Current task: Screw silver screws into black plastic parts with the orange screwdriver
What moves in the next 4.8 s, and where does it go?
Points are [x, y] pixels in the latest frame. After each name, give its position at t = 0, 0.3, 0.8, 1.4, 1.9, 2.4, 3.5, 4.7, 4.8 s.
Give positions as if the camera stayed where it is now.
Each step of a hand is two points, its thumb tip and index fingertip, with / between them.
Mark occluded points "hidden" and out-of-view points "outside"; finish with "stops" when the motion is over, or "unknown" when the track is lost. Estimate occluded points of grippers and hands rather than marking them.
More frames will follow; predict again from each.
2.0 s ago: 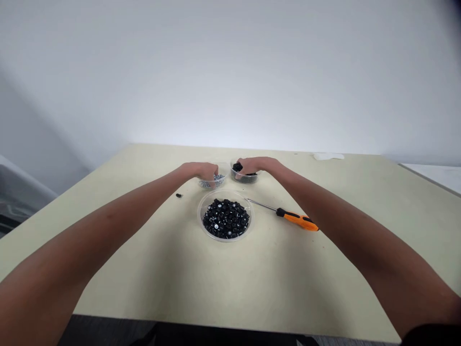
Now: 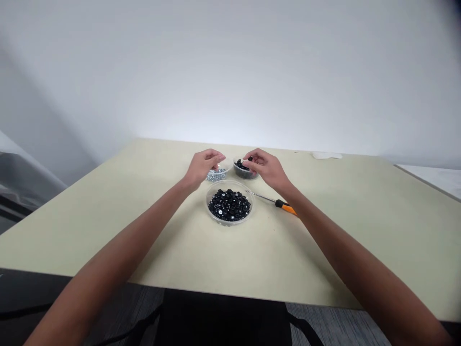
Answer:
small black plastic part: [245, 161] [244, 171] [240, 178] [241, 179] [239, 179] [238, 181] [239, 183] [237, 179] [236, 181]
small silver screw: [224, 159] [232, 167] [237, 179] [238, 180] stops
left hand: [227, 157]/[225, 160] [235, 167]/[236, 168] [238, 181]/[236, 177] [239, 181]/[236, 179] [238, 182]/[238, 174] [239, 182]/[238, 179] [239, 185]/[239, 182] [238, 184]/[234, 180] [238, 185]/[233, 181]
right hand: [244, 163]/[245, 161] [248, 171]/[245, 165] [241, 181]/[242, 178] [239, 182]/[243, 180] stops

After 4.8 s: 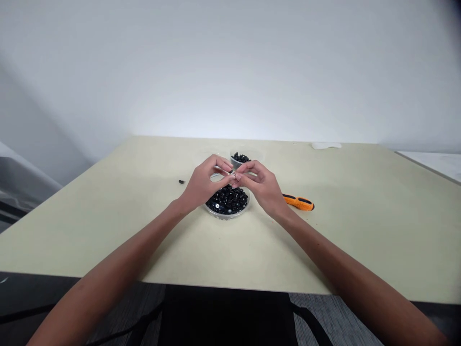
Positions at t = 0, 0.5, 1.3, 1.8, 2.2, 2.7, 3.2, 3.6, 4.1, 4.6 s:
orange and black screwdriver: [290, 199] [290, 199] [290, 199] [281, 196] [291, 182] [266, 192] stops
small black plastic part: [232, 173] [231, 172] [230, 173] [215, 167] [215, 174] [219, 178] [219, 178] [219, 178] [219, 178] [220, 182]
small silver screw: [234, 175] [235, 174] [235, 175] [218, 168] [221, 174] [224, 178] [224, 178] [224, 179] [225, 178] [225, 182]
left hand: [235, 177]/[229, 173] [233, 174]/[237, 171] [234, 176]/[237, 173] [218, 171]/[217, 168] [221, 176]/[219, 173] [224, 181]/[224, 178] [225, 181]/[224, 178] stops
right hand: [236, 174]/[240, 173] [237, 171]/[240, 172] [237, 172]/[243, 169] [280, 199]/[278, 192] [289, 189]/[287, 186] [269, 198]/[266, 194] [269, 199]/[265, 195] [270, 199]/[265, 194] [270, 199]/[265, 195] [273, 199]/[266, 192]

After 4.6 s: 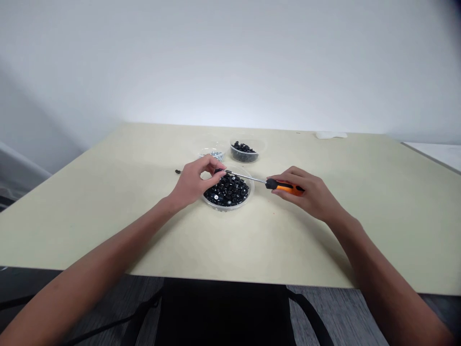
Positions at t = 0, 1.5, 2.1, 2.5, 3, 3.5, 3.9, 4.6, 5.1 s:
orange and black screwdriver: [271, 184] [265, 162] stops
small black plastic part: [218, 171] [216, 161] stops
small silver screw: [224, 171] [219, 161] stops
left hand: [224, 173]/[223, 171] [221, 165]/[217, 162] stops
right hand: [276, 190]/[268, 182] [292, 155]/[284, 153] [288, 163]/[286, 154] [291, 159]/[280, 157] [293, 157]/[285, 152] [287, 163]/[283, 154] [286, 165]/[283, 152] [292, 158]/[285, 152] [292, 158]/[285, 151]

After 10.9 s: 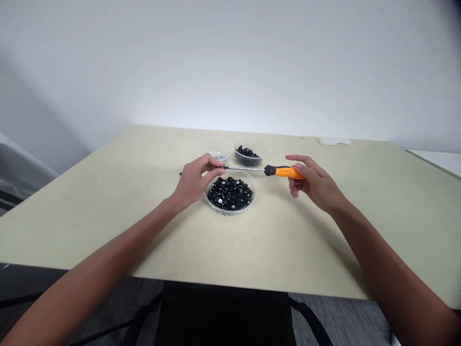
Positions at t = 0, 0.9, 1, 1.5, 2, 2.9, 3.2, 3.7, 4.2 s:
right hand: [295, 164]/[286, 159] [296, 164]/[286, 158] [295, 165]/[286, 158] [294, 167]/[288, 156] [293, 168]/[289, 156] [293, 168]/[289, 155] [296, 163]/[288, 158] [295, 164]/[289, 157] [296, 163]/[294, 152]

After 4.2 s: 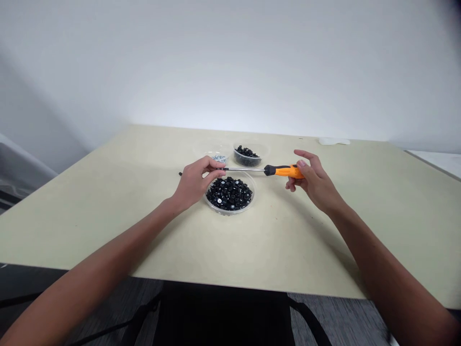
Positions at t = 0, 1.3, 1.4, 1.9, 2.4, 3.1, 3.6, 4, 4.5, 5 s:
orange and black screwdriver: [268, 170] [294, 179] [296, 182] [288, 190] stops
left hand: [223, 170]/[221, 171] [224, 172]/[226, 166] [224, 173]/[226, 167] [228, 178]/[232, 177] [217, 159]/[219, 152] [224, 155]/[221, 152] [215, 167]/[217, 159] [214, 158]/[217, 156] [215, 158]/[216, 157] [220, 155]/[217, 154]
right hand: [296, 163]/[293, 152] [324, 180]/[312, 179] [324, 184]/[313, 182] [299, 203]/[299, 194] [254, 148]/[251, 148] [241, 158]/[239, 153] [242, 153]/[239, 148] [244, 153]/[242, 150] stops

